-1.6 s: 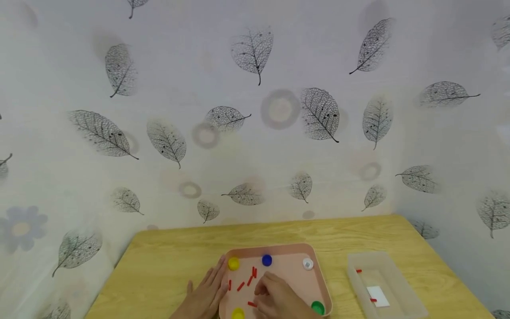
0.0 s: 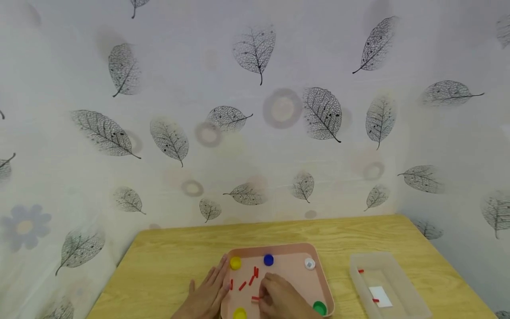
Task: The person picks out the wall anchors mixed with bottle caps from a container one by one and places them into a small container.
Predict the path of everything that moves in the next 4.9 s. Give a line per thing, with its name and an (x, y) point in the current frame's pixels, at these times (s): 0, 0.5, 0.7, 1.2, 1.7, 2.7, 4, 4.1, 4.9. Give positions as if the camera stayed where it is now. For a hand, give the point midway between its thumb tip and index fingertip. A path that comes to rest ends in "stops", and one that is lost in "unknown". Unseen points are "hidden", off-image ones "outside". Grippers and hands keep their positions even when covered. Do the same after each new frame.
red wall anchor: (257, 299) (262, 295) (266, 294) (277, 291) (295, 283) (338, 262) (368, 261) (367, 267) hidden
right hand: (258, 304) (264, 301) (267, 301) (281, 296) (300, 288) (343, 268) (374, 268) (375, 268) (354, 268)

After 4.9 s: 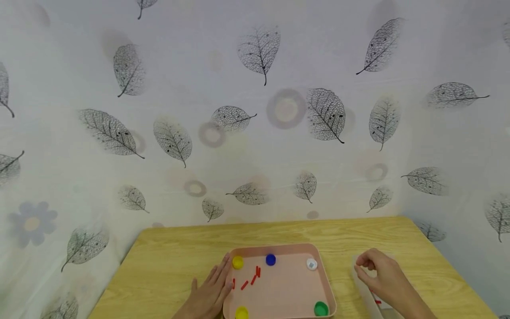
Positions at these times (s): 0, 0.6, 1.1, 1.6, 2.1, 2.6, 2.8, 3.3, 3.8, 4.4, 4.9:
right hand: (357, 268) (328, 274) (302, 276) (281, 279) (267, 278) (259, 279) (259, 279) (260, 276) (260, 274) (263, 276) (267, 277)

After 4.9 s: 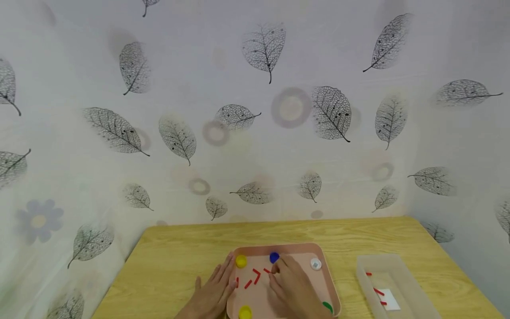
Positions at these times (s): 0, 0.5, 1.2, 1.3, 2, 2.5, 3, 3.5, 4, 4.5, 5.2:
red wall anchor: (268, 271) (275, 270) (293, 270) (296, 269) (324, 263) (348, 255) (364, 254) (365, 259) (365, 262) hidden hidden
right hand: (271, 276) (278, 276) (297, 277) (300, 276) (328, 271) (352, 263) (368, 261) (370, 266) (368, 268) (368, 268) (358, 265)

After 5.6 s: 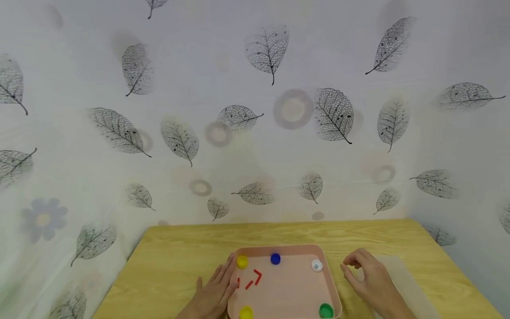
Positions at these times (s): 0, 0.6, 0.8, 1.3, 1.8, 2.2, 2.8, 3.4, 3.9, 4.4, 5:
red wall anchor: (257, 272) (257, 272) (257, 272) (257, 272) (257, 272) (257, 272) (257, 272) (257, 271) (259, 273) (262, 272) (268, 273)
right hand: (343, 268) (310, 263) (296, 264) (276, 267) (268, 271) (262, 273) (257, 275) (258, 275) (260, 277) (265, 278) (270, 278)

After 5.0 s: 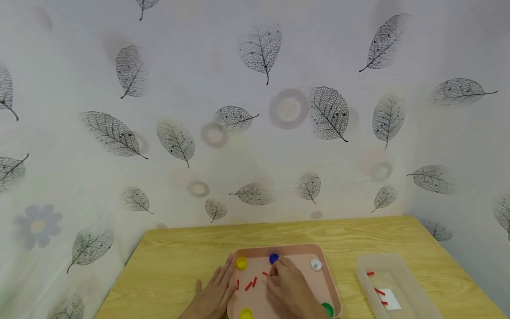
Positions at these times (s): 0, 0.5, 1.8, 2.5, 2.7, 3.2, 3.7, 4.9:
red wall anchor: (266, 274) (274, 276) (294, 276) (315, 272) (323, 268) (345, 258) (362, 256) (368, 272)
right hand: (269, 279) (277, 282) (299, 282) (320, 278) (327, 274) (349, 265) (365, 263) (377, 264)

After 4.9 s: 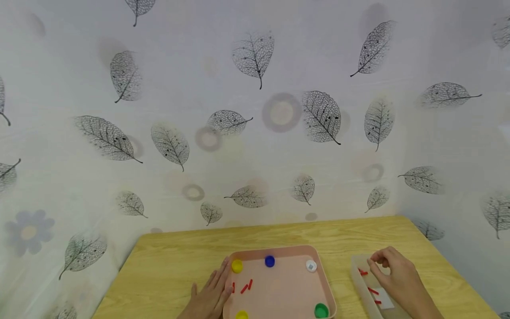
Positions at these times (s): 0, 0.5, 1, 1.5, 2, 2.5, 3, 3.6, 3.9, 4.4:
right hand: (370, 263) (365, 263) (350, 268) (335, 273) (318, 277) (300, 277) (282, 279) (262, 285) (254, 289) (248, 289)

